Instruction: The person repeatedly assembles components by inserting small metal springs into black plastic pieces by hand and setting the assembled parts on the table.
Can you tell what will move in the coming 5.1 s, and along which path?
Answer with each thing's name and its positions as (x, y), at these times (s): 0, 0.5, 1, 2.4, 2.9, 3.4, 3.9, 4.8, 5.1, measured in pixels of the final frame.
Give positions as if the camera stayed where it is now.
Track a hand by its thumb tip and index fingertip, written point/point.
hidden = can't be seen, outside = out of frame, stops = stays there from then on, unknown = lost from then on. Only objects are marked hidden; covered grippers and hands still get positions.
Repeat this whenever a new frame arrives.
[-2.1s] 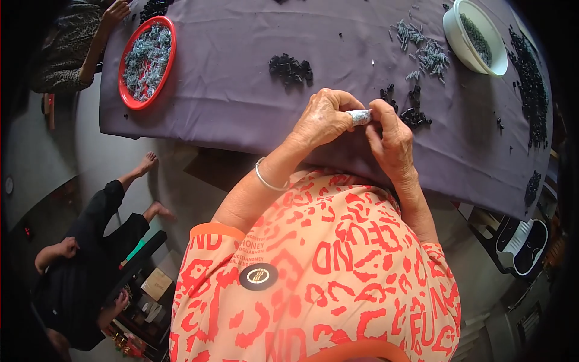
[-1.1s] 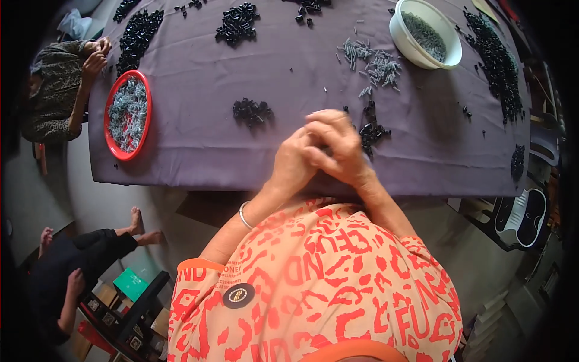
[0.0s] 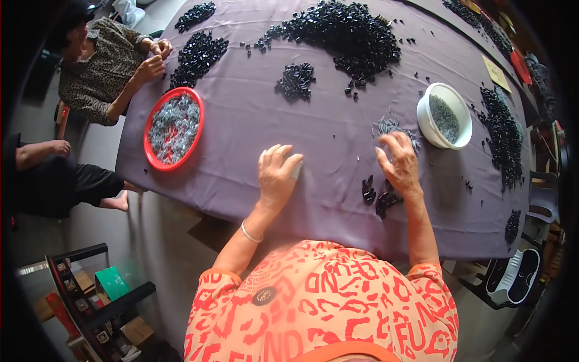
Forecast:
bunch of black plastic pieces: (355, 85) (351, 68) (346, 122) (373, 161) (365, 164) stops
small metal spring: hidden hidden hidden hidden hidden (388, 173) (383, 186) (366, 193) (365, 197)
black plastic housing: hidden hidden hidden hidden (342, 161) (342, 161) (327, 158) hidden hidden
left hand: (298, 164)/(299, 156) (290, 170)/(292, 159) (285, 165)/(290, 154) (350, 167)/(356, 160) (333, 180)/(335, 164) (327, 167)/(326, 154) (330, 161)/(331, 153) (323, 155)/(327, 151) (328, 179)/(331, 174)
right hand: (379, 150)/(381, 140) (337, 81)/(336, 65) (344, 123)/(342, 113) (395, 173)/(396, 168) (381, 171)/(382, 164) (389, 178)/(390, 173) (386, 189)/(387, 184) (374, 194)/(375, 189) (371, 196)/(371, 193)

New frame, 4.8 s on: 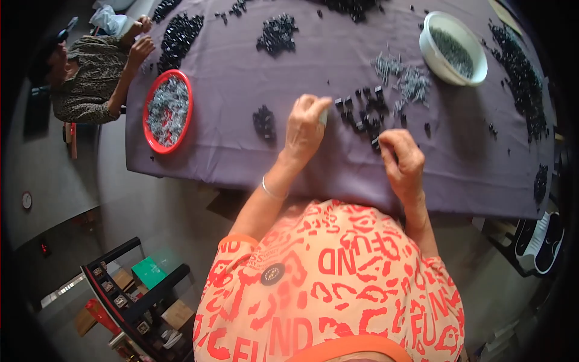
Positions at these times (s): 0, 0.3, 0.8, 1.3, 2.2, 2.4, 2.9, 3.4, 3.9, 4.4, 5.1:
small metal spring: (375, 141) (375, 146) hidden hidden hidden hidden hidden (356, 151) (358, 157) (358, 161) (347, 151)
black plastic housing: hidden hidden hidden hidden hidden hidden (360, 152) (351, 152) (354, 158) (357, 164) (342, 151)
left hand: (323, 105)/(326, 100) (332, 131)/(335, 125) (340, 130)/(345, 126) (344, 130)/(350, 132) (341, 133)/(350, 133) (345, 138)/(354, 139) (347, 153)/(355, 154) (346, 159)/(350, 156) (351, 160)/(355, 159) (349, 162)/(355, 159) (322, 156)/(343, 151)
right hand: (385, 141)/(384, 136) (382, 145)/(381, 141) (358, 141)/(358, 133) (356, 139)/(358, 131) (356, 144)/(357, 140) (359, 149)/(361, 143) (368, 153)/(370, 151) (365, 158)/(365, 154) (362, 161)/(364, 154) (360, 164)/(364, 162) (368, 136)/(366, 126)

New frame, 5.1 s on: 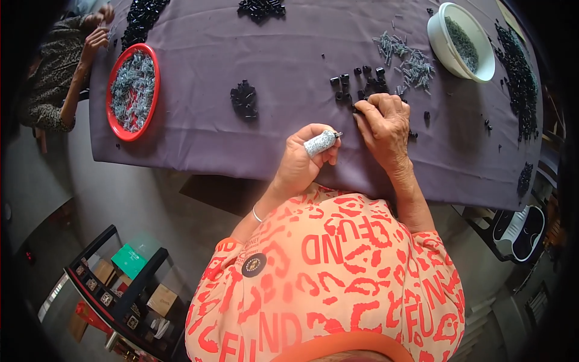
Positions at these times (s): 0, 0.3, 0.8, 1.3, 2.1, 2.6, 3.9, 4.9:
small metal spring: (340, 134) (340, 133) (348, 142) (353, 148) (359, 153) hidden hidden hidden
black plastic housing: (336, 135) (336, 134) (343, 143) (348, 149) (354, 156) (357, 159) hidden hidden
small black plastic cap: (356, 110) (372, 118) (376, 136) (382, 143) (372, 152) (362, 155) hidden hidden
left hand: (313, 139)/(333, 132) (320, 135)/(334, 133) (330, 142)/(338, 139) (337, 149)/(343, 144) (347, 159)/(351, 153) (350, 164)/(352, 155) (343, 139)/(344, 140) (335, 147)/(333, 135)
right hand: (360, 116)/(360, 105) (370, 125)/(371, 111) (378, 143)/(376, 121) (386, 144)/(381, 131) (374, 158)/(379, 147) (367, 162)/(368, 154) (351, 147)/(341, 127) (309, 159)/(303, 126)

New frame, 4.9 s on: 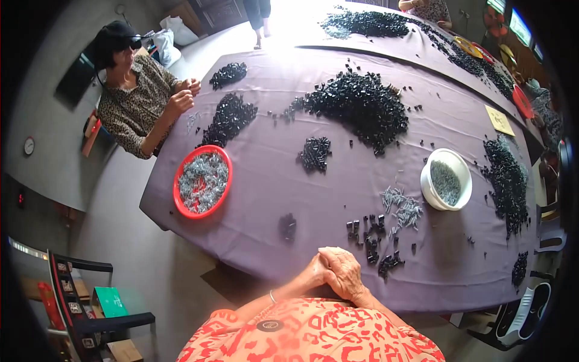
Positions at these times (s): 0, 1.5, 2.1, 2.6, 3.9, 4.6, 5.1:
small metal spring: hidden hidden (394, 229) (379, 251) (365, 257) (356, 265) (352, 274)
black plastic housing: hidden (353, 220) (350, 222) (358, 250) (357, 254) (354, 264) (350, 274)
left hand: (342, 269)/(343, 261) (334, 255)/(338, 245) (344, 226)/(345, 218) (349, 252)/(356, 244) (349, 249)/(353, 246) (348, 263)/(351, 260) (347, 276)/(350, 271)
right hand: (322, 274)/(323, 250) (389, 232)/(390, 226) (395, 233)/(395, 231) (384, 251)/(385, 249) (369, 259)/(371, 257) (361, 267)/(362, 263) (354, 276)/(358, 275)

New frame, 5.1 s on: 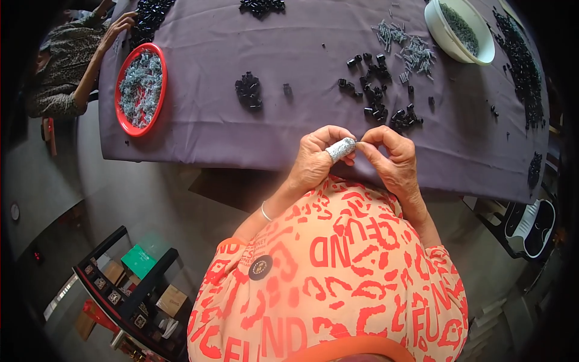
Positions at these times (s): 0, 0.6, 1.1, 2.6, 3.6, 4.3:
small black plastic cap: hidden (369, 109) (378, 122) (372, 136) (363, 137) (362, 135)
left hand: (349, 145)/(352, 137) (341, 134)/(345, 130) (341, 132)/(345, 128) (349, 138)/(349, 130) (348, 141)/(349, 133) (352, 143)/(354, 135)
right hand: (360, 145)/(365, 142) (376, 114)/(372, 102) (379, 128)/(376, 115) (378, 141)/(377, 130) (366, 146)/(368, 137) (368, 142)/(367, 135)

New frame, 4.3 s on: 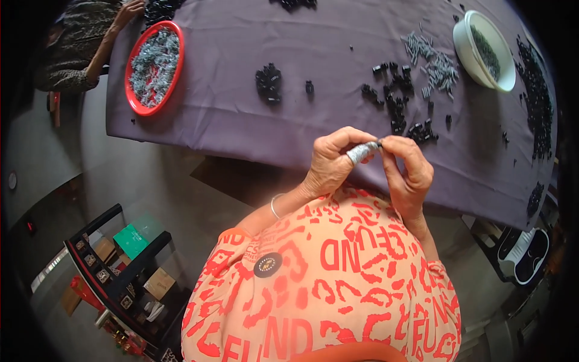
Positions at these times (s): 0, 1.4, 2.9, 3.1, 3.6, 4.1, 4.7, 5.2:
black plastic housing: (376, 145) hidden (301, 75) stops
small metal spring: hidden hidden hidden (419, 98) (427, 110) (413, 125) (409, 133) (407, 136)
black plastic housing: hidden hidden (366, 87) (366, 87) (366, 87) (374, 96) (380, 103) (378, 100)
left hand: (368, 149)/(371, 142) (367, 137)/(366, 136) (346, 132)/(353, 123) (343, 103)/(346, 92) (359, 97)/(361, 77) (366, 101)/(373, 89) (370, 106)/(378, 94) (368, 102)/(374, 95)
right hand: (384, 151)/(386, 144) (370, 147)/(371, 120) (419, 102)/(420, 97) (420, 103)/(421, 96) (427, 121)/(428, 115) (417, 130)/(419, 125) (413, 137)/(417, 132) (411, 140)/(415, 136)

